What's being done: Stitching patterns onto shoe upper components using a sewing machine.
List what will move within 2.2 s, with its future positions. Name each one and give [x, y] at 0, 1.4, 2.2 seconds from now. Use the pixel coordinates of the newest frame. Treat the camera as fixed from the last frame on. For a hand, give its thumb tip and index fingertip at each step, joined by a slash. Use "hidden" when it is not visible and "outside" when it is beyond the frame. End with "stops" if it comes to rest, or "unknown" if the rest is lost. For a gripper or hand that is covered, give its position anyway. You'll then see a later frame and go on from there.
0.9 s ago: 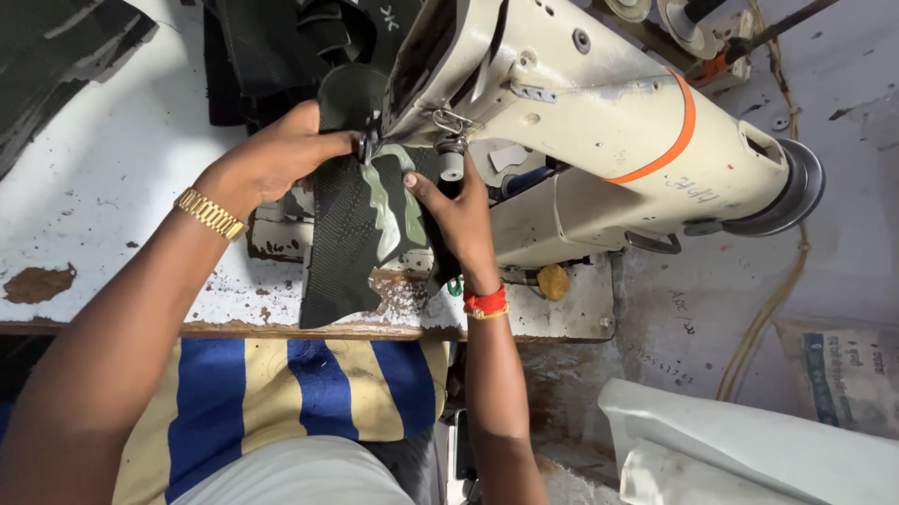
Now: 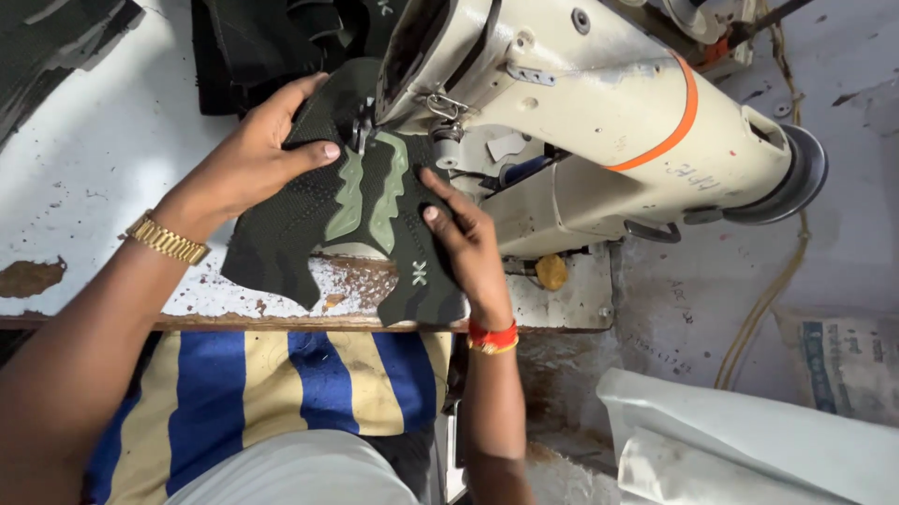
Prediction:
dark camouflage shoe upper with green trim: [358, 189] [372, 168] [357, 162]
left hand: [336, 156]/[338, 84] [341, 138]/[313, 62] [363, 118]/[379, 48]
right hand: [427, 212]/[427, 174] [434, 177]/[421, 153] [428, 195]/[434, 162]

